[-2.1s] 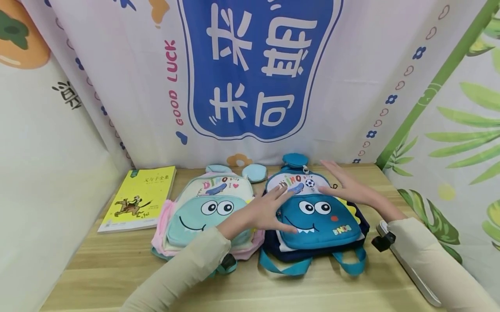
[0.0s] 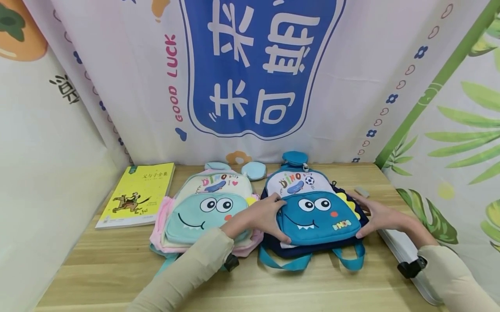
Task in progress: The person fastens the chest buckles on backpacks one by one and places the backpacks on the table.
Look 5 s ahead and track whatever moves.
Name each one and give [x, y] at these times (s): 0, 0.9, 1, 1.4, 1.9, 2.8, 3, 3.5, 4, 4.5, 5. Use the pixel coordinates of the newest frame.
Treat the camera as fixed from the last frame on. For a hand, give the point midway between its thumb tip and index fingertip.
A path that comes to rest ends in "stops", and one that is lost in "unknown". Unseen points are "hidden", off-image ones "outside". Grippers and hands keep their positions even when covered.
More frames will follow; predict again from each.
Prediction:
navy and teal dinosaur backpack: [312, 211] [317, 208] [319, 208] [326, 205] [329, 199] [324, 196] [322, 194] [314, 195] [302, 197] [295, 196] [289, 195]
left hand: [282, 219] [289, 222] [290, 222] [296, 223] [300, 220] [299, 217] [296, 217] [287, 196] [284, 160] [281, 159] [270, 158]
right hand: [344, 211] [351, 198] [353, 195] [357, 183] [348, 172] [324, 165] [317, 165] [299, 165] [286, 168] [280, 165] [286, 165]

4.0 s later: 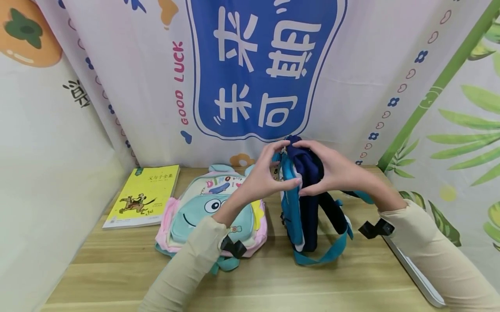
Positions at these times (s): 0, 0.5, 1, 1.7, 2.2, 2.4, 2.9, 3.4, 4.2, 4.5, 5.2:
navy and teal dinosaur backpack: [305, 196] [298, 195] [292, 195] [282, 194] [277, 194] [276, 194] [276, 196] [274, 198] [280, 202] [290, 204] [309, 200]
left hand: [287, 161] [284, 160] [273, 159] [259, 162] [248, 163] [246, 164] [240, 169] [237, 178] [243, 191] [251, 199] [272, 209]
right hand: [289, 168] [283, 166] [288, 166] [306, 169] [320, 173] [319, 181] [306, 210] [300, 223] [306, 226] [316, 227] [337, 218]

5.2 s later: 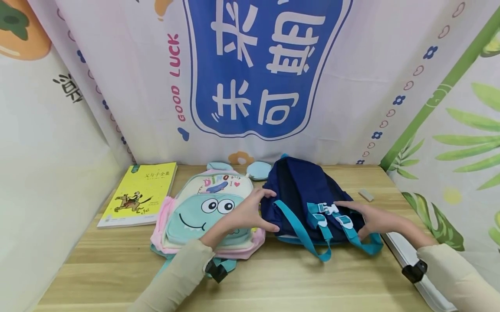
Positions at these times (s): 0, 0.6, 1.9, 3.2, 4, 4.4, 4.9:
left hand: [270, 210] [274, 213] [281, 203] [321, 199] [314, 204] stops
right hand: [338, 220] [341, 217] [339, 215] [338, 213] [338, 215] [335, 207] [328, 203]

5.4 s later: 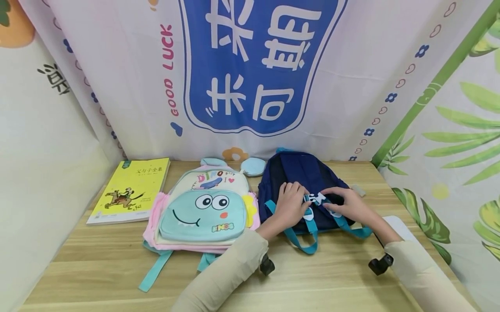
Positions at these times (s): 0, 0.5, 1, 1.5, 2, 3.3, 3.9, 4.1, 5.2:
right hand: [315, 198] [308, 202] [307, 204] [307, 204] [307, 204] [313, 193] stops

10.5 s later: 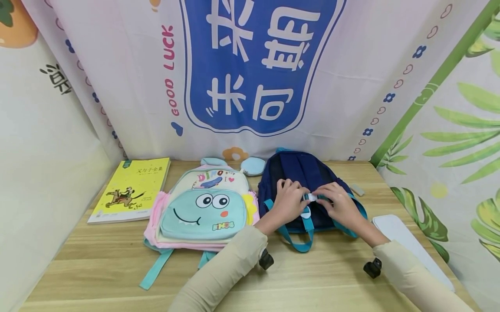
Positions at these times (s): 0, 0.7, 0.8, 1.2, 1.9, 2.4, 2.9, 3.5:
left hand: [303, 197] [303, 197] [303, 196] [302, 196] [285, 187] [254, 180] [221, 186] [186, 197]
right hand: [309, 198] [306, 199] [306, 199] [305, 198] [293, 190] [272, 188] [250, 195] [238, 211]

